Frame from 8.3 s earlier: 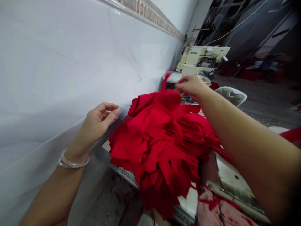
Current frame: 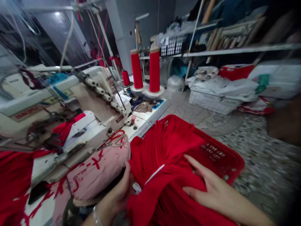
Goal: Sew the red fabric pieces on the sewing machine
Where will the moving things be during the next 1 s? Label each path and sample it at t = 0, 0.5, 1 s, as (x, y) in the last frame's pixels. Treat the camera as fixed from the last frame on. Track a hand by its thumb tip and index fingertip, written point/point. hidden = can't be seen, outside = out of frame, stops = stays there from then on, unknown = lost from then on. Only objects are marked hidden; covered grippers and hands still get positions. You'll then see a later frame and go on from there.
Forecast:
left hand: (130, 161)/(150, 167) (138, 180)/(148, 173) (144, 201)/(151, 183)
right hand: (176, 181)/(173, 154) (146, 212)/(144, 175) (172, 161)/(171, 157)

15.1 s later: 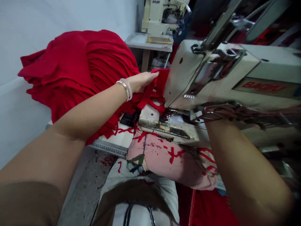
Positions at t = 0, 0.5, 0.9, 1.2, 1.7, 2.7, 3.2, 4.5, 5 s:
red fabric piece: hidden hidden (207, 139) (198, 137) (197, 131) (215, 131) (204, 127) (202, 126) (196, 129)

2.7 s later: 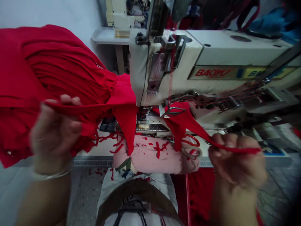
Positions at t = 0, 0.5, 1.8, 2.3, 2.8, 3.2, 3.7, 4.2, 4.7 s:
red fabric piece: (123, 104) (123, 104) (124, 103) (123, 104) (117, 101) (124, 103) stops
red fabric piece: (183, 122) (175, 120) (173, 119) (170, 122) (192, 118) (165, 115) (165, 116) (165, 116) (167, 114)
right hand: (217, 147)/(208, 144) (152, 130)/(148, 120) (147, 127)/(143, 121) (173, 137)/(170, 130) (191, 134)/(193, 130) (152, 134)/(149, 124) (146, 133)/(142, 124) (147, 133)/(143, 125) (146, 126)/(142, 119)

